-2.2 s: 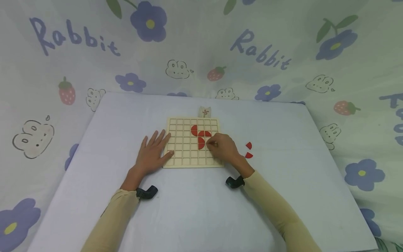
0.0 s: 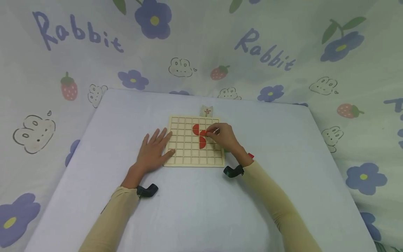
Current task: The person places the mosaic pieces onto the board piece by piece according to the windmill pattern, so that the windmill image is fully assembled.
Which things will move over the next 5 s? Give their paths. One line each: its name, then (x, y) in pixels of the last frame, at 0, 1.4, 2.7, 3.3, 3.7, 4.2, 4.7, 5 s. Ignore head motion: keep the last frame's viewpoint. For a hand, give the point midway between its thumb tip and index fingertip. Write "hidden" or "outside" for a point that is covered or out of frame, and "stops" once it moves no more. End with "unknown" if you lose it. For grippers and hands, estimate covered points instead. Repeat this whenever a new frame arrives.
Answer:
red quarter-circle tile: (207, 132) (195, 139) stops
red quarter-circle tile: (251, 156) (251, 156) (249, 155) (233, 144) (215, 140) (189, 135) (187, 136) (187, 138)
right hand: (204, 133) (191, 139) (247, 158) (230, 146) (211, 142) (186, 136) (182, 137) (182, 139)

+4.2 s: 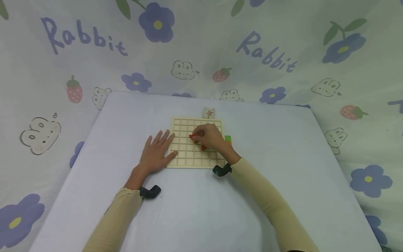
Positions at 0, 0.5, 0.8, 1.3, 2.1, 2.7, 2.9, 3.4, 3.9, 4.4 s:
green square tile: (228, 138) (228, 138) (228, 138) (228, 138) (228, 138) (228, 138) (230, 135) (235, 135) (235, 135) (217, 139)
right hand: (188, 138) (184, 138) (184, 141) (184, 141) (213, 138) (225, 137) (226, 136) (231, 136) (234, 137) (215, 141)

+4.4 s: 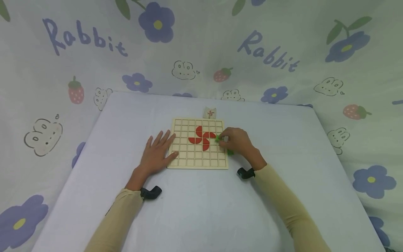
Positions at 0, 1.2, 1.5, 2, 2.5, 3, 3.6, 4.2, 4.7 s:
green square tile: (218, 139) (197, 148) stops
orange square tile: (230, 145) (230, 145) (230, 145) (230, 145) (230, 145) (231, 145) (241, 142) (224, 144) (200, 155)
right hand: (216, 141) (195, 150) (195, 151) (211, 144) (223, 145) (226, 144) (237, 143) (219, 147) (196, 157)

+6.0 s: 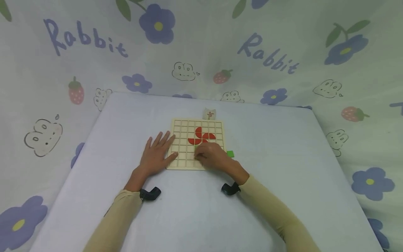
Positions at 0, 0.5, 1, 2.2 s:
green square tile: (230, 154) (231, 153) (237, 154) (198, 163)
right hand: (192, 158) (222, 157) (231, 156) (192, 167)

